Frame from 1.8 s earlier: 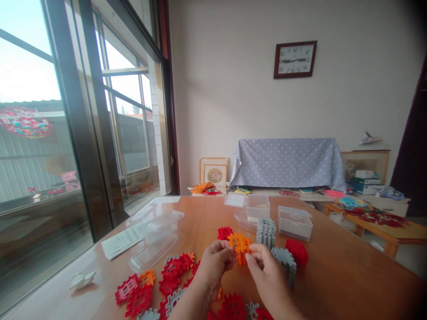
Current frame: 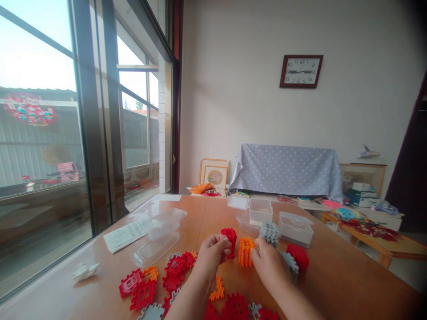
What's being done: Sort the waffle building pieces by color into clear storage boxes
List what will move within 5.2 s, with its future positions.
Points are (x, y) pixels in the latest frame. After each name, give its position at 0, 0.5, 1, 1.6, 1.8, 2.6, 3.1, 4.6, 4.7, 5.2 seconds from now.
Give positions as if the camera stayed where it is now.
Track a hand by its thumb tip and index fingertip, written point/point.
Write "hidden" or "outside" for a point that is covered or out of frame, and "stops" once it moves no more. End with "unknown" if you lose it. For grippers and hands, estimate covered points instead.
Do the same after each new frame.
orange waffle piece: (218, 289) (218, 289) (221, 283) (243, 249) (245, 250) (238, 239) (242, 242) (246, 240) stops
left hand: (230, 238)/(226, 242) (225, 235)/(220, 238) (225, 236)/(222, 239) (241, 246)/(238, 248) (244, 245)/(241, 249) (236, 246)/(231, 246) (240, 246)/(235, 248) (232, 239)/(228, 243) stops
right hand: (257, 249)/(255, 248) (223, 307)/(210, 285) (230, 295)/(221, 276) (247, 259)/(244, 238) (247, 259)/(245, 234) (247, 254)/(244, 253) (248, 254)/(247, 251) (253, 251)/(247, 250) (252, 253)/(244, 245) (252, 255)/(248, 262)

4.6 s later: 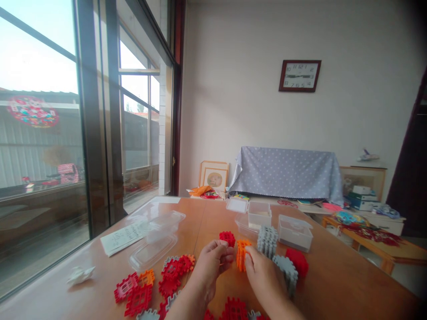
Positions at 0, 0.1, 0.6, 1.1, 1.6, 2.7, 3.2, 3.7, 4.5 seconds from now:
red lattice waffle piece: (235, 308) (235, 308) (235, 308) (235, 308) (242, 299) (244, 258) (246, 258) (232, 241) (229, 232)
left hand: (230, 243)/(226, 247) (231, 244)/(227, 247) (231, 245)/(226, 248) (231, 242)/(227, 247) (234, 248)/(230, 252) (241, 251)/(235, 253) (242, 270)/(243, 249) (229, 255)/(229, 241) (224, 240)/(221, 229)
right hand: (251, 256)/(245, 254) (250, 257)/(243, 249) (250, 259)/(246, 266) outside/(226, 295) (249, 315)/(233, 283) (251, 255)/(247, 259) (253, 252)/(249, 253) (260, 247)/(255, 252) (265, 244)/(258, 249)

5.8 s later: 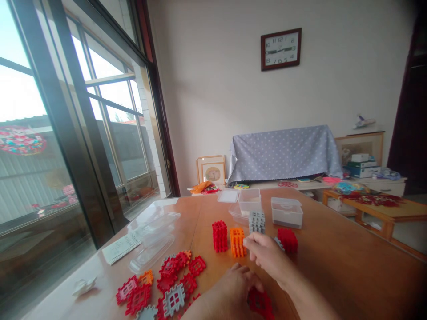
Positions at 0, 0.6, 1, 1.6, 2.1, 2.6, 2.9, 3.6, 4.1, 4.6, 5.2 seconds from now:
red lattice waffle piece: (256, 300) (231, 246) (234, 241) (233, 248) (233, 239) (218, 225) (215, 220) (218, 224) stops
left hand: outside/(264, 297) (230, 261)/(226, 232) (227, 252)/(224, 236) (228, 260)/(234, 243) (231, 256)/(227, 237) (215, 235)/(213, 224) (211, 228)/(210, 219) (216, 234)/(213, 220) (215, 235)/(214, 219) (207, 241)/(212, 230) (229, 311)/(230, 289)
right hand: (245, 239)/(248, 251) (237, 243)/(237, 253) (240, 240)/(239, 247) (237, 242)/(234, 252) (236, 241)/(236, 248) (241, 234)/(237, 240) (242, 233)/(240, 240) (243, 232)/(241, 239) (243, 232)/(241, 239) (244, 234)/(242, 241) (231, 250)/(230, 259)

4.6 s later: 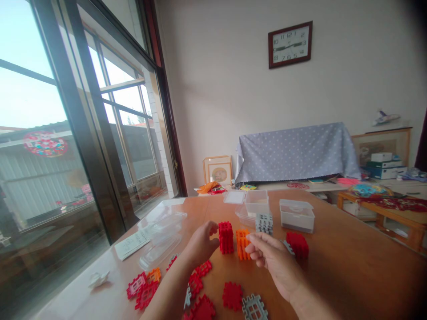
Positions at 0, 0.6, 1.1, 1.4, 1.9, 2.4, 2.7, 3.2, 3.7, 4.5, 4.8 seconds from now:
solid red waffle piece: (232, 296) (234, 297) (227, 256) (240, 245) (300, 234) (296, 235) (295, 236) (296, 236) (298, 240) stops
pile of mostly red waffle pieces: (172, 286) (172, 286) (172, 286) (172, 286) (172, 286) (172, 286) (172, 286) (172, 286) (172, 286) (172, 286) outside
left hand: (214, 243)/(219, 232) (235, 315)/(236, 292) (230, 269)/(231, 256) (235, 263)/(232, 237) (228, 253)/(229, 239) (229, 253)/(230, 241) (229, 253)/(230, 242) (229, 253)/(230, 243) (228, 253)/(229, 243) (198, 248)/(195, 243) (173, 268)/(169, 262)
right hand: (250, 237)/(249, 244) (238, 253)/(237, 262) (237, 254)/(236, 253) (246, 242)/(244, 241) (306, 229)/(305, 227) (303, 234)/(304, 231) (305, 234)/(303, 233) (303, 243)/(297, 232) (308, 233)/(304, 227) outside/(213, 299) outside/(190, 294)

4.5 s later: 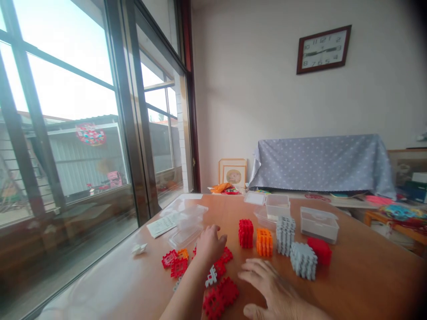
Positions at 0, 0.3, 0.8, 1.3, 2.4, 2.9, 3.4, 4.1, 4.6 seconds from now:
pile of mostly red waffle pieces: (205, 270) (202, 274) (206, 279) (237, 289) (233, 280) (236, 278) (234, 286) (235, 291) (250, 278)
solid gray waffle piece: hidden hidden (200, 249) (212, 250) hidden hidden hidden (218, 255) hidden
orange waffle piece: hidden hidden hidden hidden (240, 249) (238, 249) (252, 255) stops
left hand: (223, 236)/(219, 231) (203, 248)/(197, 243) (207, 265)/(206, 260) (236, 270)/(236, 267) (234, 258)/(237, 249) (230, 247)/(233, 244) (238, 245)/(241, 242) (226, 267)/(220, 257) (240, 250)/(238, 245)
right hand: (247, 317)/(239, 277) (226, 316)/(219, 269) (212, 304)/(211, 270) (255, 308)/(244, 279) (250, 317)/(243, 281) (253, 313)/(245, 281) (253, 314)/(250, 281) outside/(246, 279) (269, 268)/(269, 274)

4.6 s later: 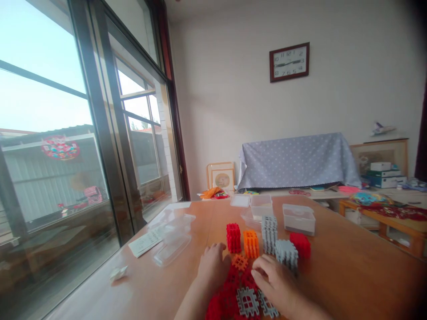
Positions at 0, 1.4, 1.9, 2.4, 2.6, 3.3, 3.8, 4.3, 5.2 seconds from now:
orange waffle piece: (240, 262) (240, 262) (240, 262) (236, 256) (234, 254) (238, 241) (244, 225) (245, 231) (247, 231)
left hand: (227, 256)/(226, 251) (236, 264)/(241, 257) (240, 268)/(242, 263) unknown
right hand: (255, 271)/(255, 277) (255, 273)/(253, 273) (252, 269)/(251, 270) (249, 266)/(249, 271) (248, 264)/(244, 264) (246, 252)/(239, 235) (251, 231)/(249, 228) (252, 237)/(248, 230) (248, 234)/(243, 227)

